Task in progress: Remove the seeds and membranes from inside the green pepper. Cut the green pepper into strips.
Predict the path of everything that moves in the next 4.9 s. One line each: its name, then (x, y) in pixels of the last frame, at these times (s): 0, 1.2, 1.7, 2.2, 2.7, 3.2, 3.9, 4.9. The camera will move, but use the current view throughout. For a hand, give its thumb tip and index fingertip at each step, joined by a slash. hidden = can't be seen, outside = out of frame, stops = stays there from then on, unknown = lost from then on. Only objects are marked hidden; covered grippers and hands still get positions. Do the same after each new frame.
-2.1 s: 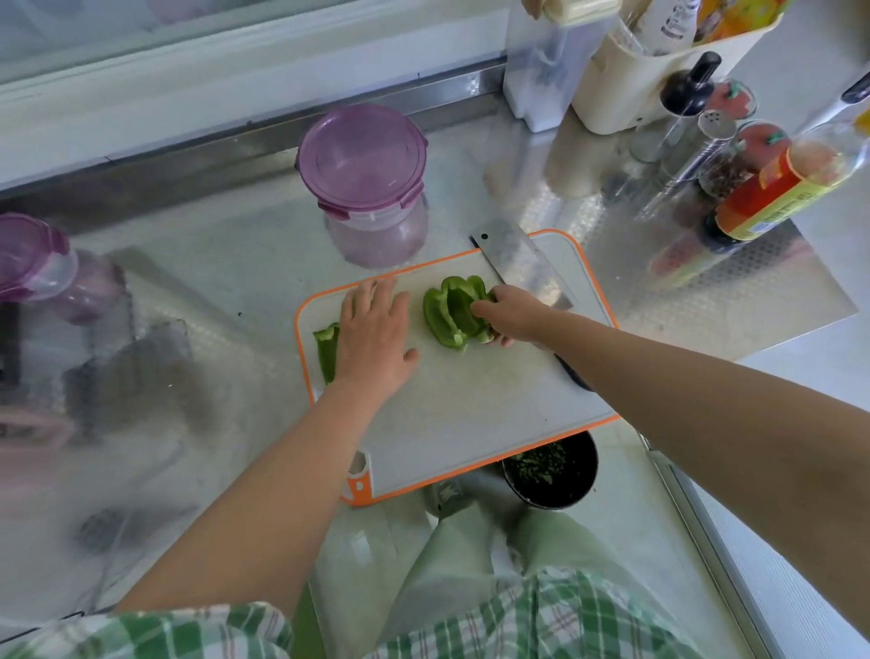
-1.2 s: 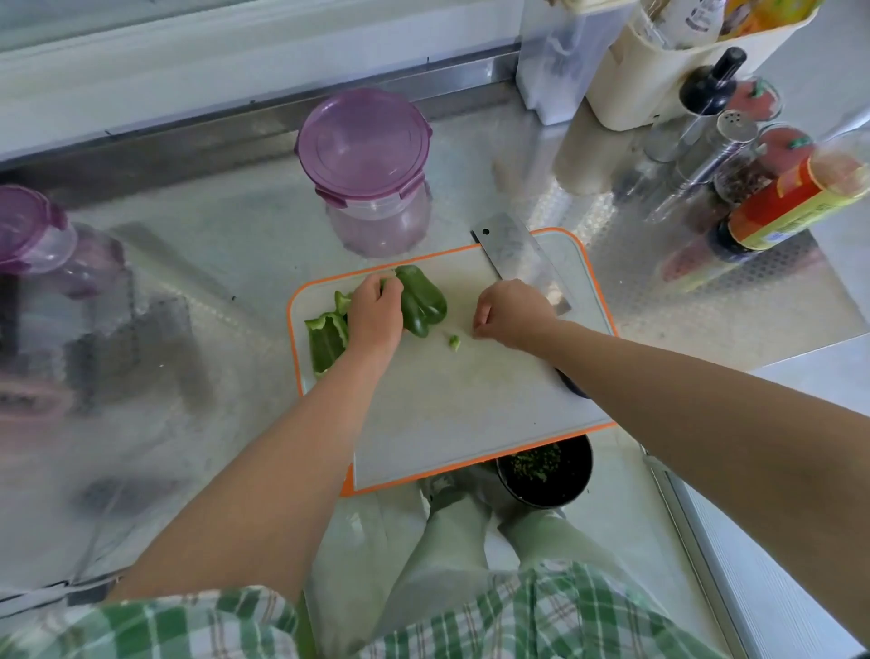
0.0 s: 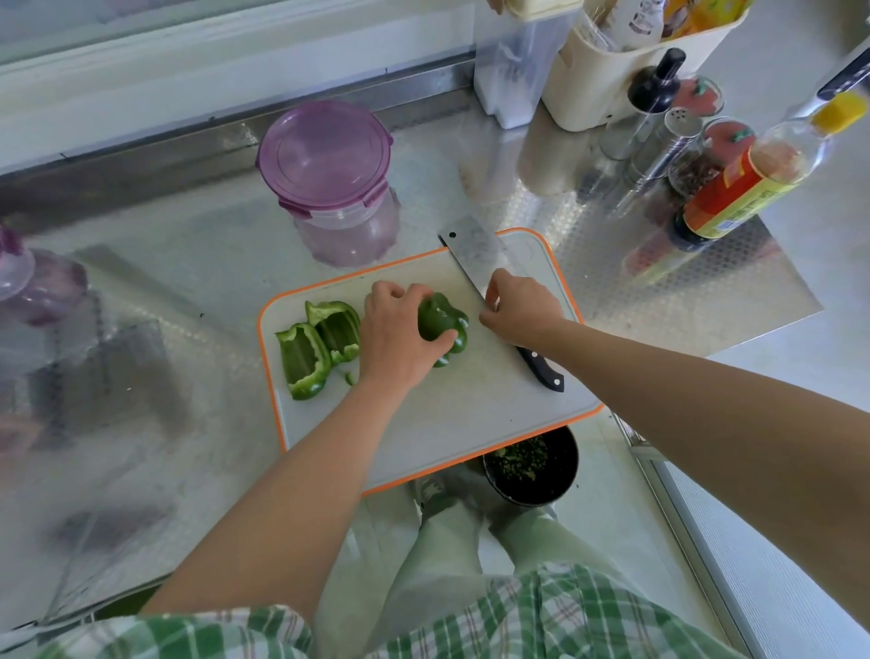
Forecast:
cleaver with black handle: (487, 269) (487, 269) (487, 269) (487, 269) (495, 266) (476, 270) (467, 250) (456, 287)
green pepper section: (440, 323) (436, 331) (436, 331) (436, 331) (445, 324) (448, 307) (448, 299) (451, 316)
left hand: (454, 331)/(428, 294) (579, 439)/(580, 441) (587, 476)/(602, 472) (489, 394)/(482, 373) (462, 351)/(430, 297) (443, 287)/(435, 295) (440, 294)/(428, 307) (436, 303)/(439, 318)
right hand: (486, 310)/(494, 298) (614, 371)/(602, 371) (657, 420)/(642, 419) (551, 369)/(553, 356) (512, 327)/(520, 293) (511, 289)/(517, 301) (519, 270)/(521, 282) (502, 304)/(505, 314)

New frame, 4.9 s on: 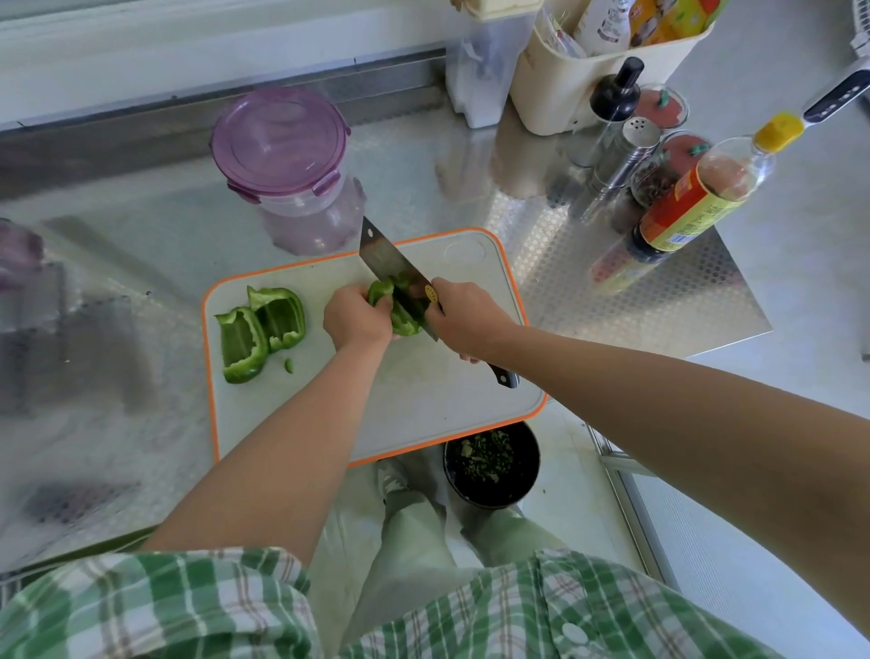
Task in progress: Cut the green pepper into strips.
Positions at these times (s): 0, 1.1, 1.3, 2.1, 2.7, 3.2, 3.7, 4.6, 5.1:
cleaver with black handle: (405, 281) (386, 264) (388, 283) (386, 290) (369, 288) (353, 287) (404, 239) (437, 270) (439, 273)
green pepper section: (397, 310) (391, 294) (398, 277) (395, 279) (383, 275) (372, 275) (372, 275) (423, 305) (432, 317)
green pepper quarter: hidden hidden (378, 293) (367, 311) (358, 316) (361, 330) (339, 285) (338, 312) (338, 312)
left hand: (383, 296)/(384, 311) (368, 310)/(373, 296) (368, 305)/(368, 294) (354, 302)/(336, 298) (350, 318)/(332, 300) (352, 334)/(348, 305) (333, 300)/(317, 265) (412, 314)/(402, 295) (426, 338)/(415, 310)
right hand: (441, 301)/(443, 311) (420, 288)/(428, 303) (418, 308)/(427, 312) (424, 318)/(426, 313) (414, 310)/(420, 310) (404, 313)/(399, 304) (431, 268)/(440, 280) (460, 292)/(470, 305) (468, 294)/(482, 306)

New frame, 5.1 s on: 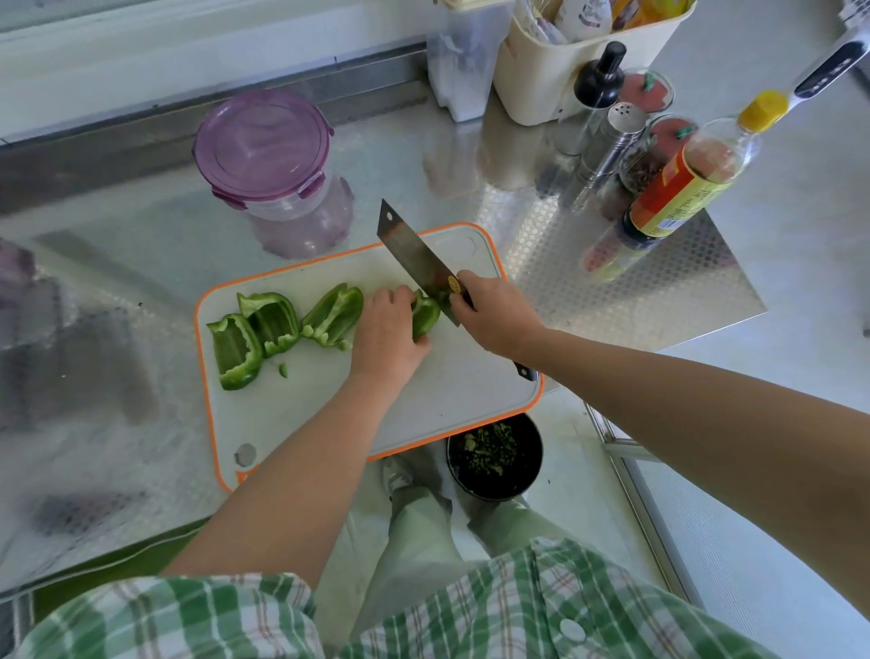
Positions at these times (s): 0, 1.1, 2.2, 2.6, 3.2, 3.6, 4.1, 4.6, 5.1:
cleaver with black handle: (427, 270) (421, 275) (411, 262) (395, 279) (397, 266) (406, 268) (401, 273) (398, 280) (409, 269)
green pepper section: (423, 315) (422, 309) (414, 313) (411, 318) (397, 322) (403, 316) (406, 319) (405, 319) (411, 315)
left hand: (419, 336)/(406, 309) (397, 325)/(409, 319) (415, 332)/(407, 323) (410, 331)/(407, 326) (400, 339)/(394, 323) (402, 337)/(393, 307) (406, 336)/(396, 304) stops
right hand: (458, 290)/(472, 302) (456, 298)/(468, 306) (444, 286)/(452, 292) (441, 300)/(441, 297) (426, 289)/(438, 298) (440, 297)/(449, 305) (439, 301)/(447, 305) (437, 309)/(442, 309) (445, 291)/(454, 296)

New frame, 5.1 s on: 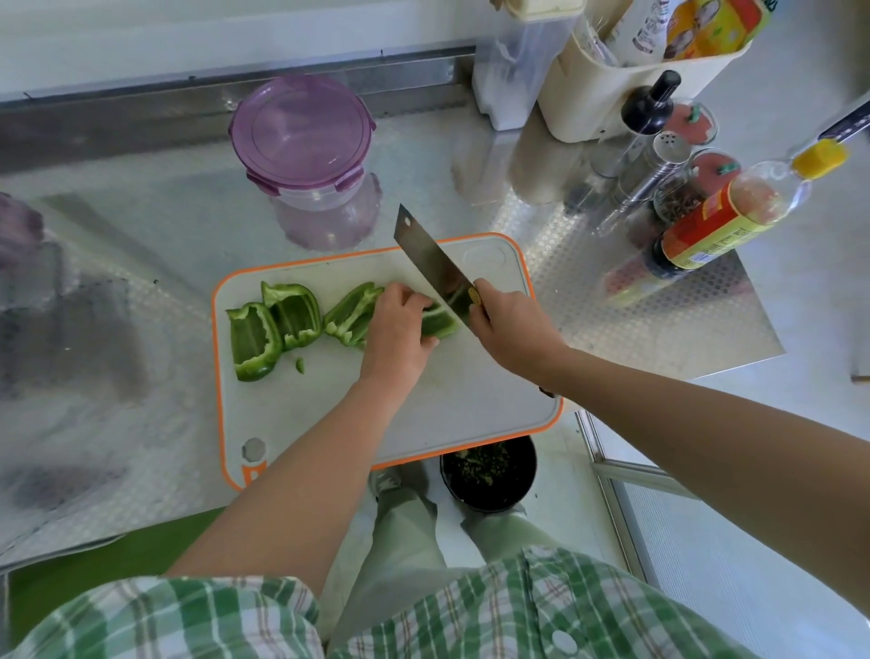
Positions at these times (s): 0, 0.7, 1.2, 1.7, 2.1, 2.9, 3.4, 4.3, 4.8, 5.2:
left hand: (431, 343)/(425, 307) (433, 340)/(429, 305) (434, 339)/(422, 308) (435, 336)/(422, 303) (437, 337)/(423, 307) (423, 328)/(422, 305) (422, 321)/(419, 310) stops

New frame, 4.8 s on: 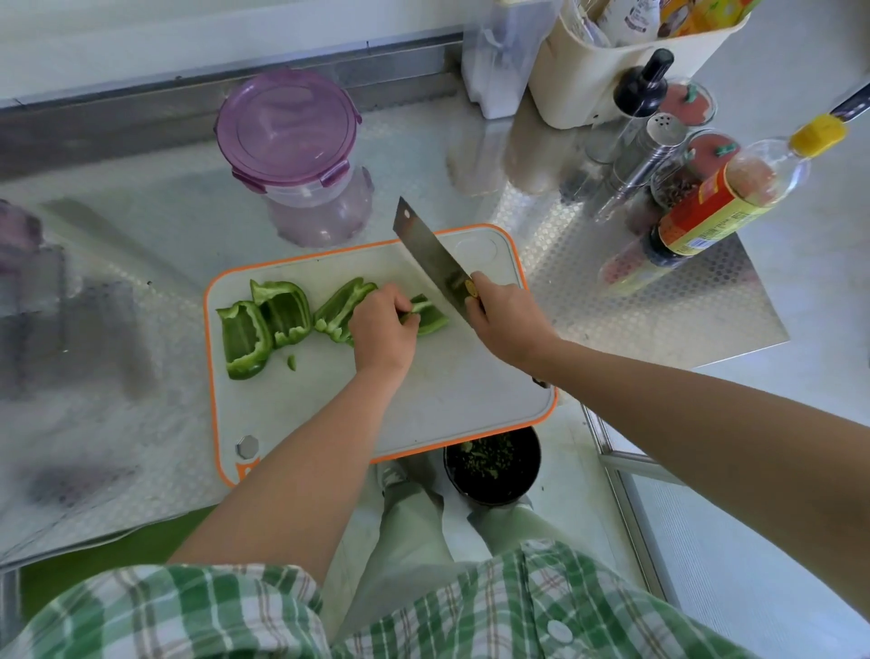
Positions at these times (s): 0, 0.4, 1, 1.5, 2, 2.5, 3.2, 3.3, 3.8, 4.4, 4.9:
cleaver with black handle: (439, 266) (425, 271) (435, 269) (429, 276) (433, 267) (423, 274) (419, 271) (414, 274) (427, 265) (414, 273) (422, 274)
right hand: (471, 296)/(480, 301) (466, 302)/(470, 301) (463, 298)/(470, 303) (468, 305)/(476, 308) (466, 301)/(474, 305) (463, 304)/(465, 300) (458, 302)/(460, 303) (459, 308)/(460, 311) (461, 297)/(465, 298) (457, 307)/(460, 305) (456, 303)/(464, 306)

